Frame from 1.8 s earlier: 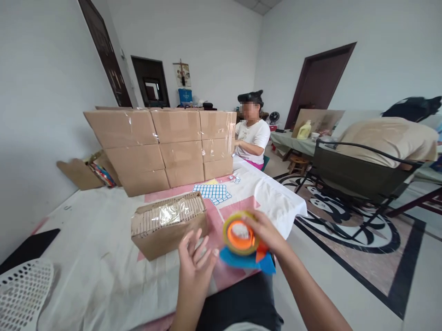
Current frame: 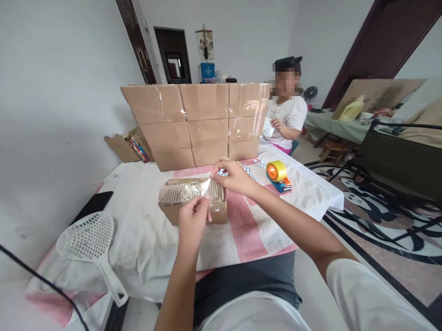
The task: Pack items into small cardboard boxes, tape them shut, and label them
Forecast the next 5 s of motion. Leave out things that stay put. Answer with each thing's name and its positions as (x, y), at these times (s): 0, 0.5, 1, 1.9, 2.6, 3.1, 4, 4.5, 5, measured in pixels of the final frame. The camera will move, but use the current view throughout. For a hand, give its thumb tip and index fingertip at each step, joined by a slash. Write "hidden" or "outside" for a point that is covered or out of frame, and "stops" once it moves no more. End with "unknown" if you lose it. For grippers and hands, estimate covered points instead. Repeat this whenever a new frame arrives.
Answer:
small blue-edged label sticker: hidden hidden hidden hidden hidden (241, 167) (238, 181) (233, 193) (231, 194)
left hand: (210, 196)/(212, 207) (210, 190)/(208, 187) (210, 186)/(198, 179) (205, 204)/(205, 195) (205, 215)/(201, 202) (214, 218)/(216, 206) (181, 213)/(180, 208) (166, 189)/(173, 189) (165, 190)/(170, 190)
right hand: (212, 176)/(213, 179) (210, 177)/(210, 179) (210, 179)/(212, 182) (252, 174)/(252, 170) (236, 175)/(234, 175) (243, 168)/(241, 168) (236, 179)/(238, 179) (227, 194)/(230, 190) (226, 195)/(230, 191)

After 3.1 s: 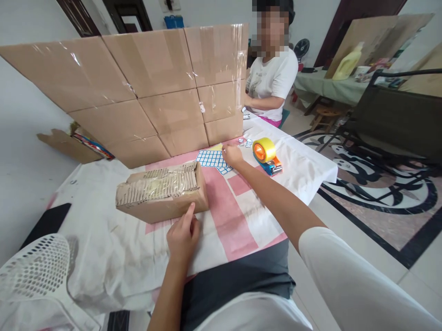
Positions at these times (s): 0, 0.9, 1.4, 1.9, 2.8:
small cardboard box with corrugated top: (162, 192) (162, 193) (165, 193) (168, 194) (222, 142)
small blue-edged label sticker: (224, 150) (217, 170) (208, 189) (205, 190) hidden
left hand: (193, 219)/(194, 204) (145, 224)/(143, 218) (122, 197)/(134, 194) (121, 198)/(130, 195) (167, 125)/(181, 125)
right hand: (225, 151)/(224, 151) (215, 168)/(217, 167) (205, 189)/(209, 182) (204, 190)/(210, 184) (238, 185)/(256, 165)

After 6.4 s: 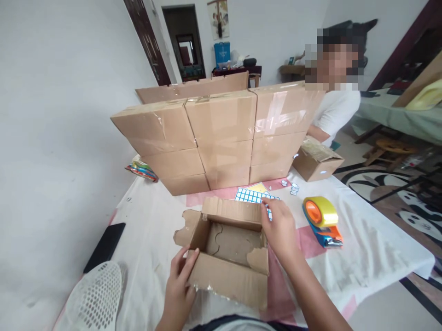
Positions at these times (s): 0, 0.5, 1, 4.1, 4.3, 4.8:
colorful snack bag: (142, 170) (142, 170) (142, 170) (142, 170) (142, 170) (227, 239)
left hand: (187, 277)/(198, 252) (203, 281)/(205, 258) (212, 285)/(212, 261) unknown
right hand: (263, 205)/(259, 199) (258, 235)/(250, 203) (267, 239)/(244, 199) (279, 257)/(274, 245) (262, 270)/(273, 221) (250, 263)/(263, 211)

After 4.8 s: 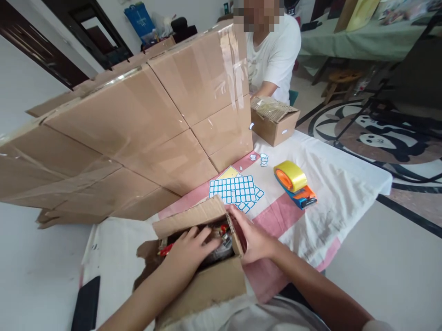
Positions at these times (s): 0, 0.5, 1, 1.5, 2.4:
tape dispenser with yellow roll: (294, 183) (294, 183) (294, 183) (294, 183) (296, 191)
small cardboard box with taped flaps: (200, 267) (216, 247) (215, 233) (215, 238) (222, 234)
colorful snack bag: (211, 245) (208, 234) (208, 234) hidden hidden
left hand: (194, 251)/(220, 243) (147, 293)/(130, 240) (192, 262)/(180, 235) (192, 250)/(178, 228) (227, 242)/(218, 218)
right hand: (234, 265)/(232, 205) (252, 245)/(245, 208) (251, 224)/(245, 193) (246, 222)/(234, 206) (292, 191)/(288, 183)

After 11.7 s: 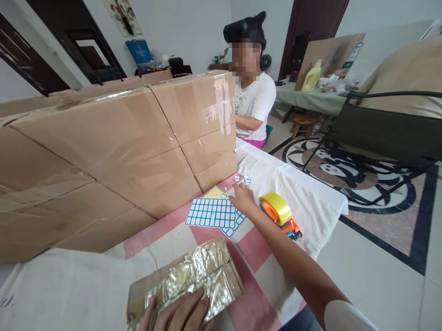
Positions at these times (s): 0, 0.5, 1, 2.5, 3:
small cardboard box with taped flaps: hidden hidden (194, 289) (183, 303) (183, 290)
small blue-edged label sticker: (238, 178) (237, 177) (222, 191) (233, 262) (221, 275)
right hand: (231, 195)/(233, 186) (237, 177)/(234, 177) (225, 189)/(225, 192) (239, 269)/(232, 268) (238, 325)/(221, 274)

